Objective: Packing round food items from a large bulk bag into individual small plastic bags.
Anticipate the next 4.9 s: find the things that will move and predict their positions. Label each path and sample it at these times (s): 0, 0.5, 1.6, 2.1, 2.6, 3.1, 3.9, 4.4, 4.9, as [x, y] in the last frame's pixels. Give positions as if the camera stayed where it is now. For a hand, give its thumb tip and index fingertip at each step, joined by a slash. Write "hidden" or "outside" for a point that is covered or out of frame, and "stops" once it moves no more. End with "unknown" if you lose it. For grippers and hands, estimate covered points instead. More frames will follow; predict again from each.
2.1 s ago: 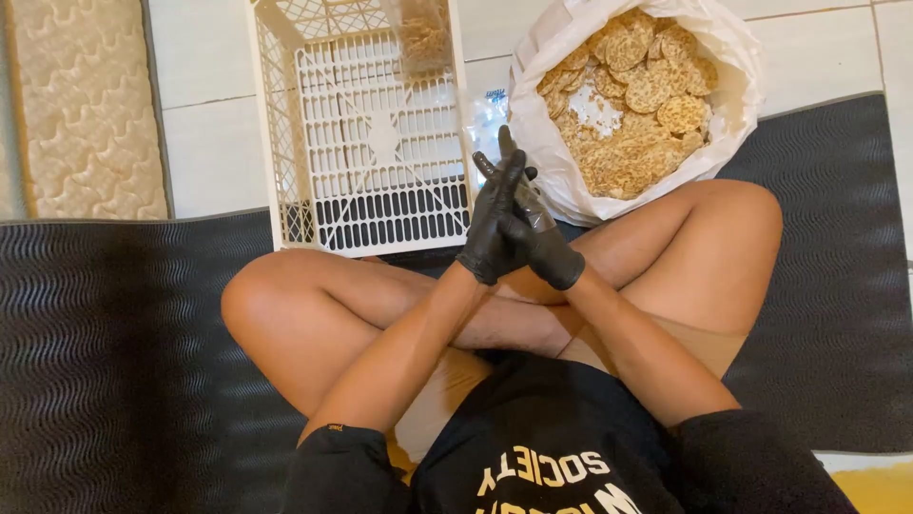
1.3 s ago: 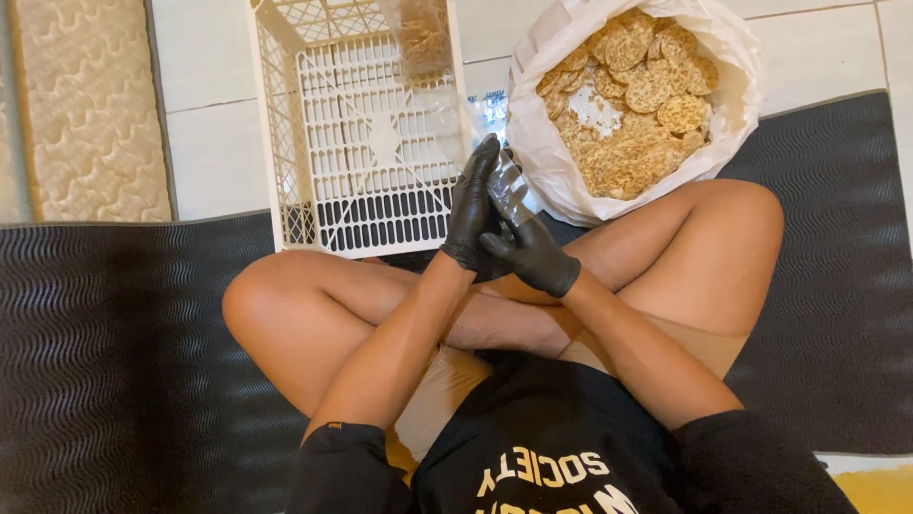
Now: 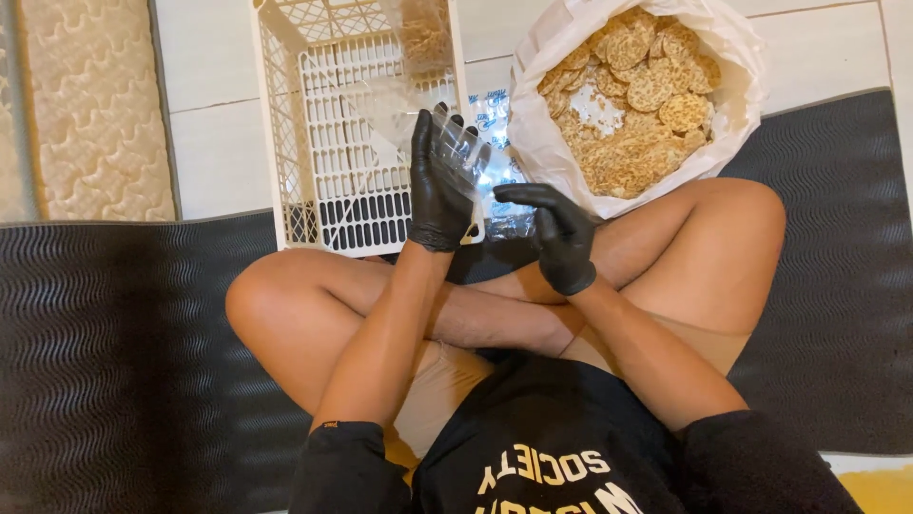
small clear plastic bag: [425, 131] [435, 132] [435, 135] [437, 133] [436, 136] [430, 139] [460, 150] [454, 157] [458, 159]
round golden cracker: [683, 113] hidden hidden [678, 81] [676, 76] [680, 63] [516, 166] [485, 179] [479, 178]
left hand: [416, 110]/[445, 105] [426, 121]/[456, 106] [421, 122]/[453, 109] [422, 123]/[452, 112] [420, 121]/[452, 112] [413, 120]/[450, 116] [425, 129]/[471, 126] [421, 139]/[470, 128] [433, 143]/[479, 132]
right hand: [540, 205]/[511, 192] [637, 116]/[641, 92] [679, 108]/[693, 92] [658, 97]/[670, 84] [668, 83]/[669, 72] [689, 59]/[690, 51] [531, 174]/[529, 171] [505, 180]/[501, 177] [489, 205]/[489, 185]

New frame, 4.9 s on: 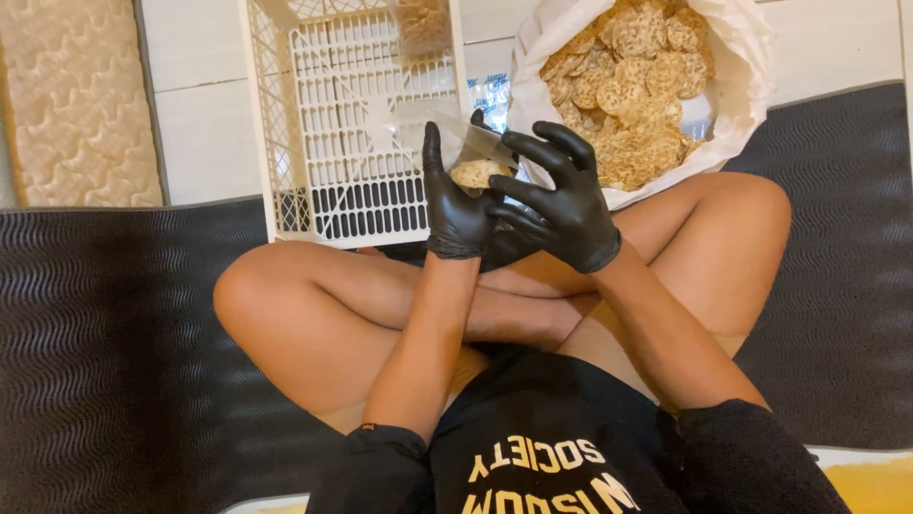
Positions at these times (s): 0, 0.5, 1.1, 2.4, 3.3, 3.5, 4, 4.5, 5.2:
small clear plastic bag: [456, 151] [468, 149] [462, 148] [475, 166] [464, 184] [457, 186] [472, 185] [477, 182] [484, 183]
round golden cracker: [479, 174] [490, 175] [478, 167] [461, 165] [438, 163] [433, 166] [433, 169] [439, 169] [441, 172]
left hand: [431, 132]/[479, 123] [445, 135]/[488, 124] [428, 128]/[487, 131] [416, 133]/[476, 127] [365, 141]/[414, 129] [355, 145]/[419, 124] [366, 149]/[425, 127] [379, 147]/[428, 130] [385, 146]/[435, 130]
right hand: [487, 200]/[488, 179] [487, 186]/[482, 179] [488, 191]/[486, 182] [490, 206]/[490, 199] [497, 235]/[491, 222] [489, 235]/[483, 224] [559, 233]/[535, 199] [584, 152]/[561, 137] [572, 156]/[599, 104]

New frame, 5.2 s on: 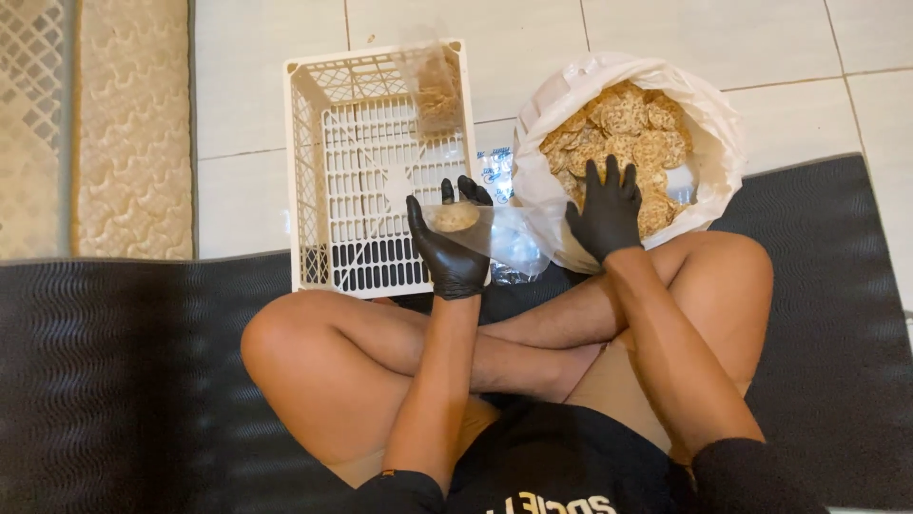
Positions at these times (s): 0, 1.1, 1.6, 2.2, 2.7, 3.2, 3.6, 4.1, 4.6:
small clear plastic bag: [492, 228] [499, 223] [493, 225] [495, 222] [494, 221] [486, 211] [489, 206] [495, 218] [500, 229]
round golden cracker: hidden [632, 160] [651, 152] [659, 151] [600, 154] [563, 176] [559, 207] [531, 209] [511, 221]
left hand: [406, 194]/[449, 183] [415, 190]/[449, 178] [414, 192]/[447, 180] [420, 194]/[444, 183] [413, 193]/[442, 182] [401, 192]/[433, 192] [400, 199]/[437, 196] [402, 201]/[435, 197] [467, 215]/[430, 195]
right hand: [569, 209]/[590, 165] [626, 196]/[620, 179] [666, 163]/[674, 136] [673, 155]/[678, 151] [611, 161]/[620, 157] [569, 185]/[580, 172] [578, 212]/[594, 203] [547, 212]/[553, 203] [535, 220]/[542, 222]

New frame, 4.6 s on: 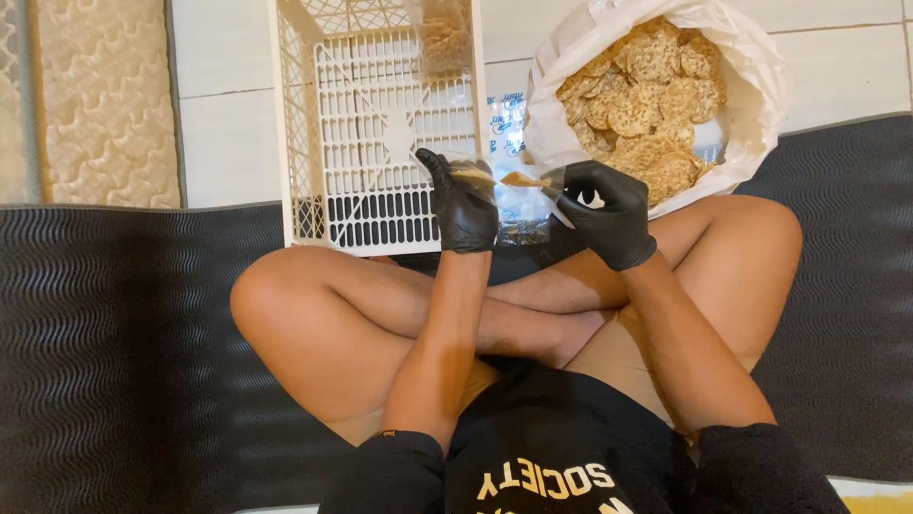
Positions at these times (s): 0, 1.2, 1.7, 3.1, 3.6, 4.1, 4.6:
small clear plastic bag: [511, 188] [516, 177] [525, 166] [504, 179] [498, 185] [504, 156] [505, 153]
round golden cracker: [472, 174] [484, 166] [501, 158] [475, 160] [469, 163] [471, 155] [474, 152]
round golden cracker: [524, 180] [531, 182] [545, 177] [509, 179] [497, 188] [527, 157] [527, 160]
left hand: [476, 171]/[435, 148] [463, 146]/[455, 140] [472, 145]/[468, 128] [487, 173]/[498, 163] [472, 162]/[497, 153] [475, 159]/[484, 140] [467, 147]/[477, 139]
right hand: [550, 180]/[558, 182] [546, 188]/[558, 175] [552, 183]/[561, 174] [531, 198]/[524, 163] [517, 204]/[518, 187] [552, 165]/[558, 148] [560, 149]/[566, 150]

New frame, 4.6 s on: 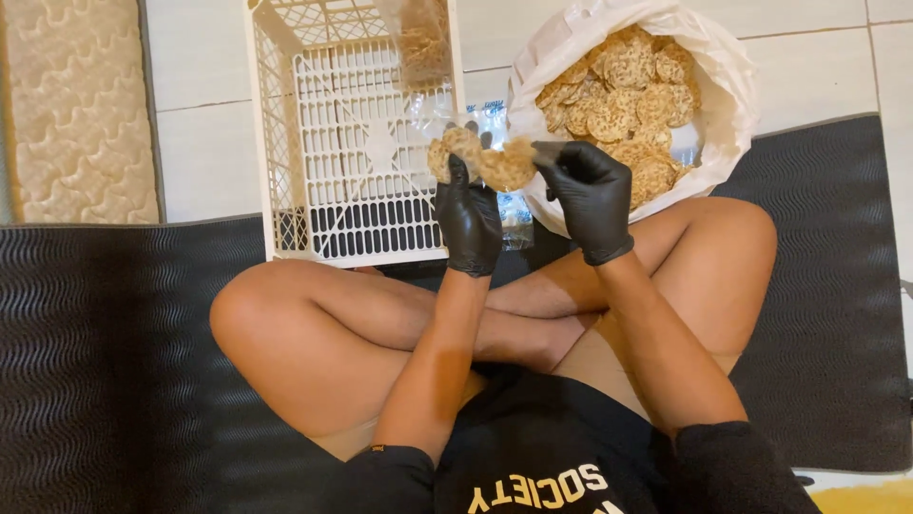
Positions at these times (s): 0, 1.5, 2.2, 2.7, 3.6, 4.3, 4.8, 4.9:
small clear plastic bag: [485, 157] [519, 156] [532, 147] [507, 167] [488, 179] [497, 185] stops
round golden cracker: [454, 156] [484, 163] [500, 157] [497, 167] [446, 163] [454, 163] [457, 166] [460, 167]
round golden cracker: [506, 164] [538, 164] [535, 155] [507, 166] [453, 156] [456, 159] [460, 162] [464, 163]
left hand: [446, 152]/[456, 142] [479, 158]/[475, 145] [476, 161]/[500, 133] [472, 166]/[515, 146] [388, 162]/[442, 126] [384, 144]/[448, 112] [397, 143]/[455, 124] [408, 149]/[455, 131]
right hand: [539, 152]/[545, 153] [564, 151]/[555, 158] [577, 147]/[562, 147] [550, 191]/[525, 178] [567, 232]/[551, 213] [505, 237]/[485, 195] [501, 255]/[476, 207] [495, 244]/[479, 198]

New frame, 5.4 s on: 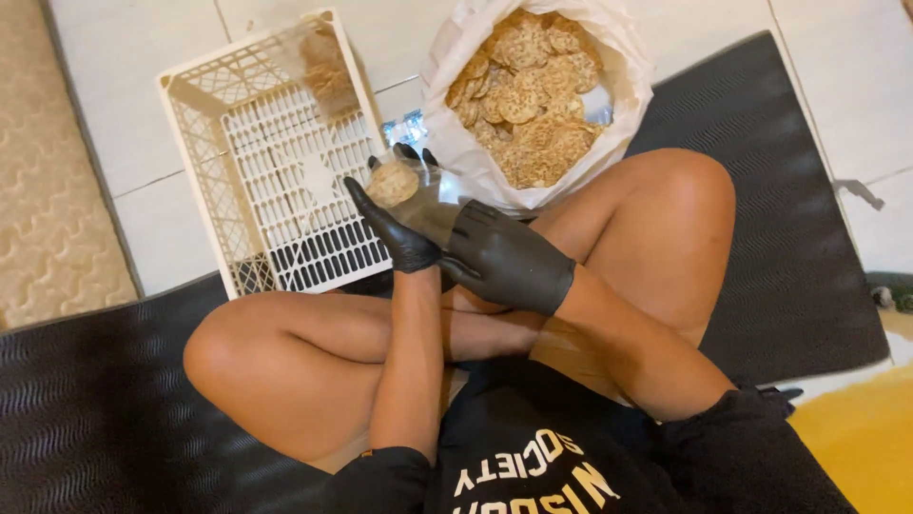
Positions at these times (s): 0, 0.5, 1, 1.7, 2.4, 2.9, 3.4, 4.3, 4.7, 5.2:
small clear plastic bag: [417, 197] [414, 198] [397, 196] [403, 197] [400, 204] [394, 202] [422, 190] [421, 201] [423, 180] [413, 187]
round golden cracker: [391, 184] [382, 191] [367, 190] [375, 202] [381, 199] [376, 200] [386, 203] [407, 207] [399, 197] [391, 197]
round golden cracker: [394, 181] [385, 188] [370, 187] [378, 199] [383, 196] [378, 197] [388, 200] [409, 203] [402, 185] [394, 185]
round golden cracker: hidden hidden hidden [506, 103] [490, 102] [475, 134] [440, 180] [417, 208] [414, 183] [399, 183]
left hand: [359, 171]/[379, 150] [341, 189]/[373, 163] [323, 194]/[361, 162] [329, 200]/[365, 173] [334, 206]/[379, 161] [332, 206]/[368, 178] [337, 190]/[374, 190] [340, 204]/[383, 199] [335, 195]/[393, 183] [345, 202]/[386, 173]
right hand: [435, 260]/[441, 246] [519, 131]/[513, 105] [569, 118]/[556, 113] [521, 104]/[524, 94] [507, 102]/[501, 81] [503, 129]/[498, 110] [471, 174]/[474, 158] [441, 195]/[447, 196] [441, 178]/[449, 174] [437, 195]/[429, 190]

